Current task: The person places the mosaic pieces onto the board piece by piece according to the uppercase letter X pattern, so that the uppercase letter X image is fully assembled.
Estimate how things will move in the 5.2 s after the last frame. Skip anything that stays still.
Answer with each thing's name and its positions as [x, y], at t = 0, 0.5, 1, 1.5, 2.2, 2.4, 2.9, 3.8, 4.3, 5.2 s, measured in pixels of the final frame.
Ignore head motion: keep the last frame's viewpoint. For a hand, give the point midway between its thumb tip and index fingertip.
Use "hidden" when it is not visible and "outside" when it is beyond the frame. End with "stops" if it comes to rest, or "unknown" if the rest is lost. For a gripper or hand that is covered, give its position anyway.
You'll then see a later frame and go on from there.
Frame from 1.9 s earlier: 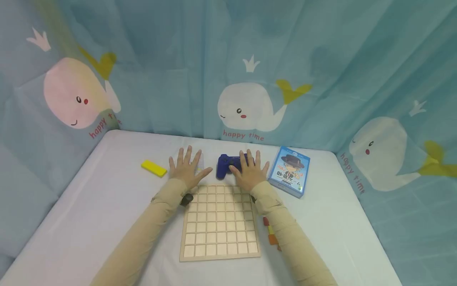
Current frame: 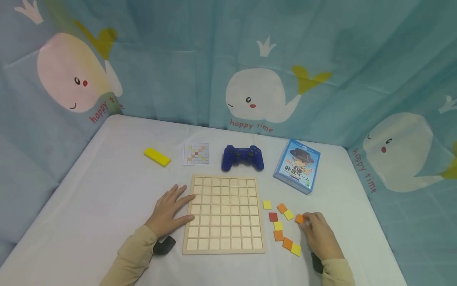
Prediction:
orange square tile: [300, 218] [263, 191] [210, 190] stops
yellow square tile: [288, 214] [288, 214] [288, 214] [288, 214] [288, 214] [288, 214] [288, 214] [288, 214] [265, 193] [242, 191]
right hand: [299, 223] [260, 196] [207, 192] [203, 191] [203, 192] [214, 189] [281, 211] [286, 217] [263, 199] [240, 193]

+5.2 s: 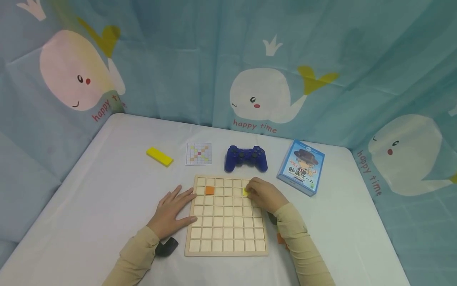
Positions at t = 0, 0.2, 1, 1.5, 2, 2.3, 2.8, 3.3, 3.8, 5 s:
yellow square tile: [300, 252] [300, 252] [300, 252] [300, 253] [303, 252] [302, 229] [234, 202] [219, 200] stops
right hand: [243, 195] [242, 194] [291, 241] [294, 261] [301, 259] [297, 234] [234, 205] [216, 203] [216, 203] [280, 213]

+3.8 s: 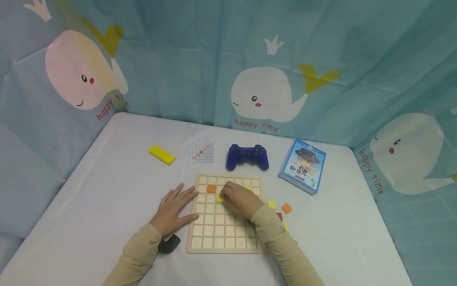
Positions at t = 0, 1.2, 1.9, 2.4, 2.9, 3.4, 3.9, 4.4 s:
orange square tile: [286, 208] [285, 207] [263, 195] [240, 198] stops
right hand: [217, 201] [281, 211] [261, 201] [238, 203] [235, 202] [241, 206] [283, 236] [287, 248]

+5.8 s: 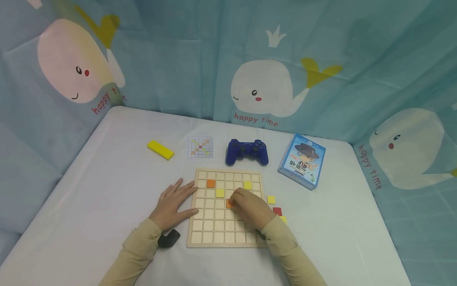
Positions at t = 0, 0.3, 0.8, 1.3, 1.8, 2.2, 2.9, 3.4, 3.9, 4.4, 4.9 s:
orange square tile: [282, 231] [282, 231] [282, 231] [282, 231] [282, 230] [284, 227] [236, 203] [220, 213] stops
right hand: [226, 206] [224, 206] [234, 210] [274, 222] [275, 229] [276, 227] [232, 207] [216, 219] [213, 219] [213, 219] [256, 215]

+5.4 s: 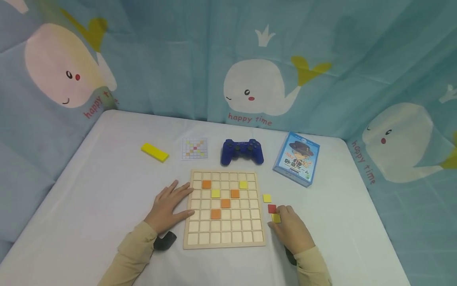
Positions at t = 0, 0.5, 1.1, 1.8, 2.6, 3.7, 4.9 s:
yellow square tile: [276, 218] [274, 218] [237, 213] stops
yellow square tile: [267, 198] [267, 198] [267, 198] [267, 198] [268, 198] [224, 210] [203, 226]
right hand: [269, 221] [269, 218] [235, 219] [232, 218] [267, 198] [224, 213] [201, 228]

